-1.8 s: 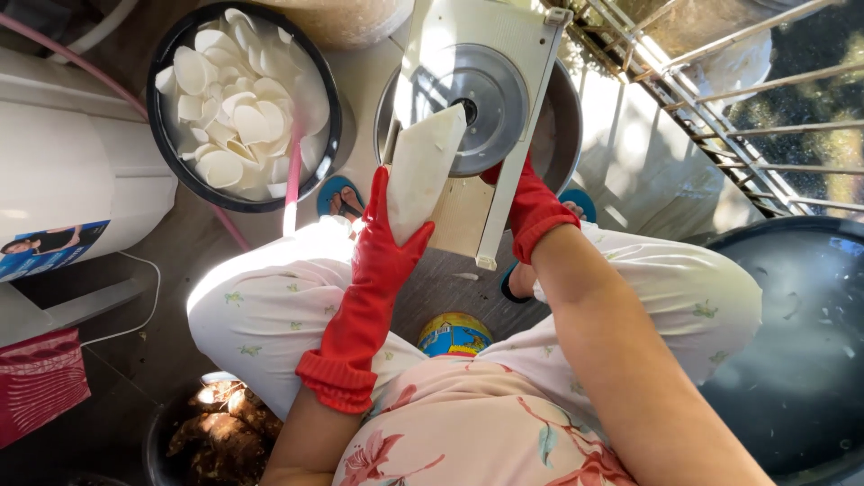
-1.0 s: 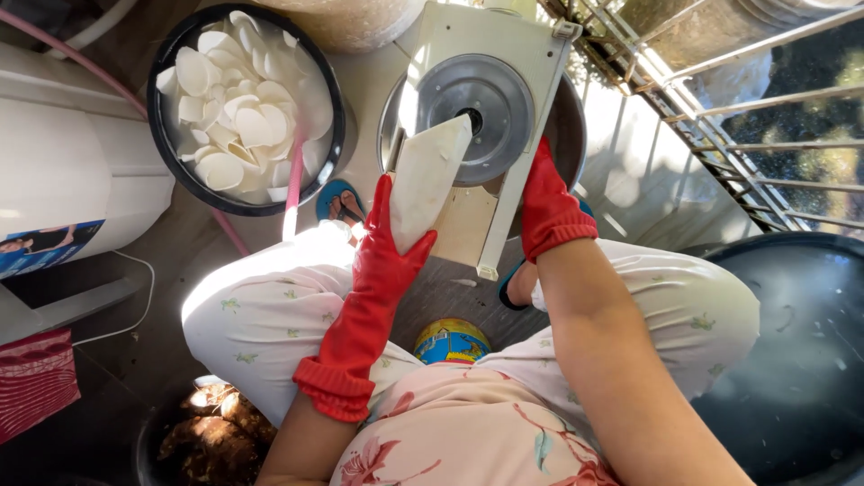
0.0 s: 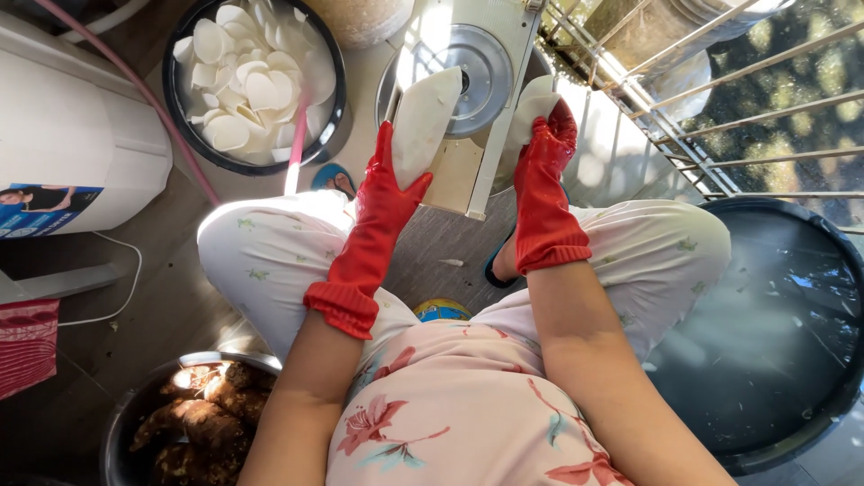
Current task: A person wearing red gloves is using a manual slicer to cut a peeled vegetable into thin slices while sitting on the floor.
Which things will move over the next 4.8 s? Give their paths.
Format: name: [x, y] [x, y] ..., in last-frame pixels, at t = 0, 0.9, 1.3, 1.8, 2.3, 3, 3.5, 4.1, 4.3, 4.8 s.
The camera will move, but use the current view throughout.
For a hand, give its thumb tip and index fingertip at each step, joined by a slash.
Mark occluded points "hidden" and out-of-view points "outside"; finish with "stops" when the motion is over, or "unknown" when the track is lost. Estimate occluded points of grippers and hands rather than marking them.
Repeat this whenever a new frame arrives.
peeled white root vegetable: [424, 123] [423, 123] [426, 169] [421, 172] [426, 179] [441, 149] [441, 121] [435, 126] [434, 139] [441, 162]
left hand: [431, 174]/[384, 122] [430, 161]/[391, 122] [436, 208]/[399, 161] [431, 225]/[430, 170] [431, 231]/[432, 180] [441, 206]/[447, 148] [444, 170]/[444, 109] [441, 175]/[438, 115] [440, 188]/[437, 131] [442, 212]/[448, 154]
right hand: [537, 113]/[559, 99] [485, 126]/[520, 102] [463, 168]/[455, 126] [437, 174]/[433, 134] [472, 124]/[522, 106] [475, 123]/[522, 99] stops

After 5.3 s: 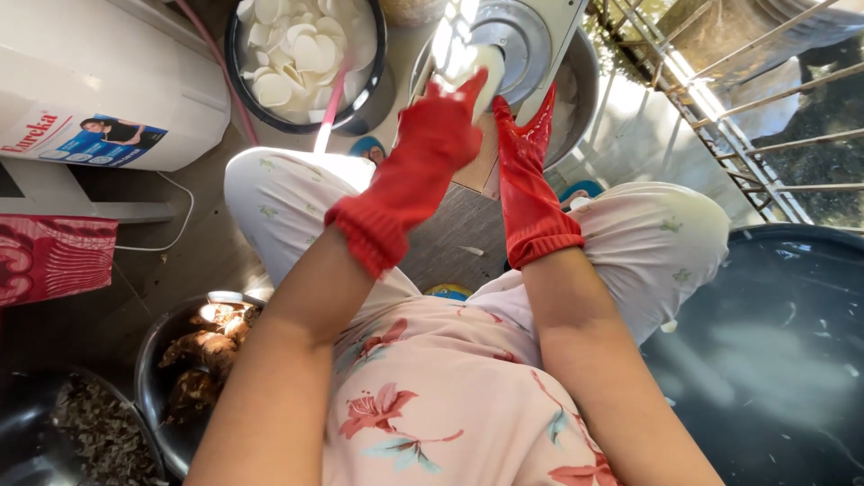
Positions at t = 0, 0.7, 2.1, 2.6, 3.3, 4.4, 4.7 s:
peeled white root vegetable: [473, 81] [463, 99] [422, 151] [419, 133] [420, 140] [441, 142] [443, 137]
left hand: [464, 126]/[483, 64] [462, 144]/[471, 87] [400, 155]/[408, 172] [416, 177]/[395, 138] [409, 185]/[397, 128] [413, 183]/[452, 126] [420, 174]/[446, 122]
right hand: [495, 97]/[553, 78] [496, 98]/[552, 74] [472, 145]/[475, 101] [466, 129]/[474, 91] [450, 163]/[454, 83] [490, 95]/[557, 70] [493, 92]/[550, 70]

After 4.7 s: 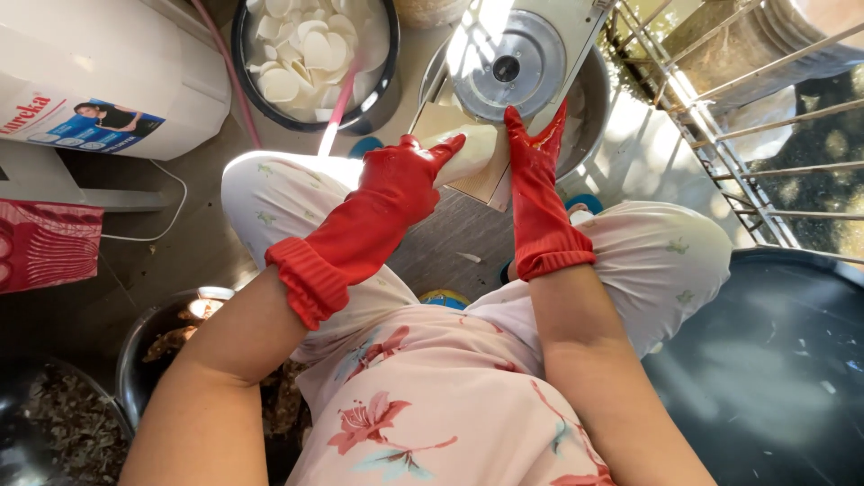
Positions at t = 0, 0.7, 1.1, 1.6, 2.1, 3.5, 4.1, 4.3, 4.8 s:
peeled white root vegetable: [456, 151] [464, 132] [464, 137] [484, 91] [494, 75] [477, 119] [482, 110] [452, 157] [464, 145]
left hand: [431, 187]/[459, 137] [444, 169]/[467, 117] [445, 176]/[469, 121] [472, 125]/[489, 67] [472, 106]/[498, 47] [452, 148]/[482, 94] [466, 135]/[484, 85] [433, 195]/[445, 142] [450, 183]/[467, 124]

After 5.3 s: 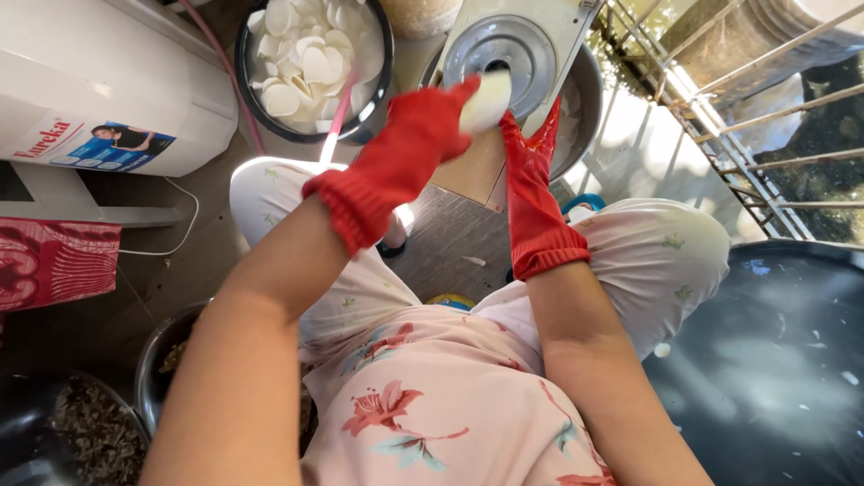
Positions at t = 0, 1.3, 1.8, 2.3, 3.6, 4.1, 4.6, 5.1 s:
peeled white root vegetable: [478, 104] [483, 84] [463, 136] [446, 160] [450, 144] [468, 104] [463, 130] [447, 162]
left hand: [467, 138]/[476, 74] [469, 122]/[485, 60] [464, 166]/[448, 105] [445, 200]/[449, 153] [454, 183]/[457, 131] [471, 138]/[478, 85] [465, 173]/[471, 120] [446, 203]/[449, 153]
right hand: [500, 112]/[561, 95] [508, 111]/[569, 93] [484, 152]/[491, 91] [489, 154]/[479, 100] [502, 112]/[568, 102] stops

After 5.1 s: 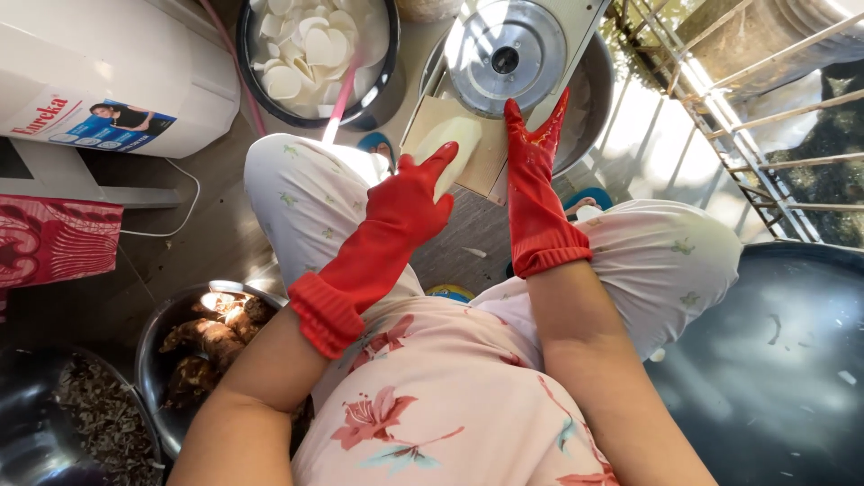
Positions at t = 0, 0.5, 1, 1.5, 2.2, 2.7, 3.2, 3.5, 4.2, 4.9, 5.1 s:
peeled white root vegetable: [448, 153] [464, 126] [489, 78] [494, 74] [496, 74] [489, 85] [457, 130] [480, 84] [469, 124] [451, 150] [474, 110]
left hand: [446, 195]/[450, 144] [467, 169]/[476, 112] [487, 122]/[499, 68] [495, 112]/[504, 59] [498, 108]/[499, 51] [490, 122]/[493, 66] [458, 168]/[464, 115] [476, 122]/[489, 63] [469, 162]/[475, 110] [451, 188]/[454, 136] [479, 147]/[479, 93]

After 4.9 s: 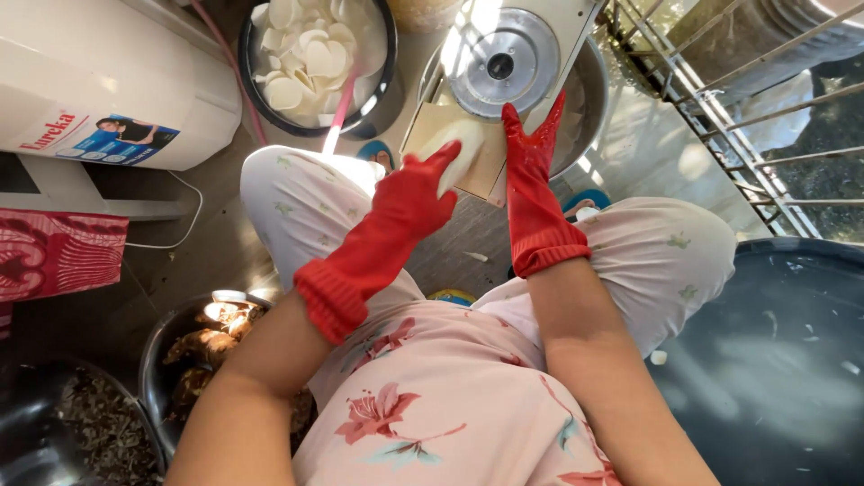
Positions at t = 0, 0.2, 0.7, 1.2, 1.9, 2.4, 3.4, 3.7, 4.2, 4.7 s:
peeled white root vegetable: [452, 154] [473, 114] [448, 121] [438, 149] [439, 149] [459, 144] [485, 82] [452, 145] [468, 128] [493, 70]
left hand: [452, 191]/[454, 141] [479, 150]/[477, 98] [429, 124]/[434, 103] [427, 171]/[422, 142] [436, 184]/[428, 124] [439, 171]/[465, 119] [477, 112]/[478, 55] [442, 184]/[449, 125] [457, 162]/[466, 101] [482, 102]/[485, 40]
right hand: [506, 105]/[566, 91] [500, 107]/[560, 90] [538, 114]/[576, 84] [479, 140]/[476, 108] [479, 128]/[465, 113] [504, 111]/[497, 99] [505, 105]/[558, 84] stops

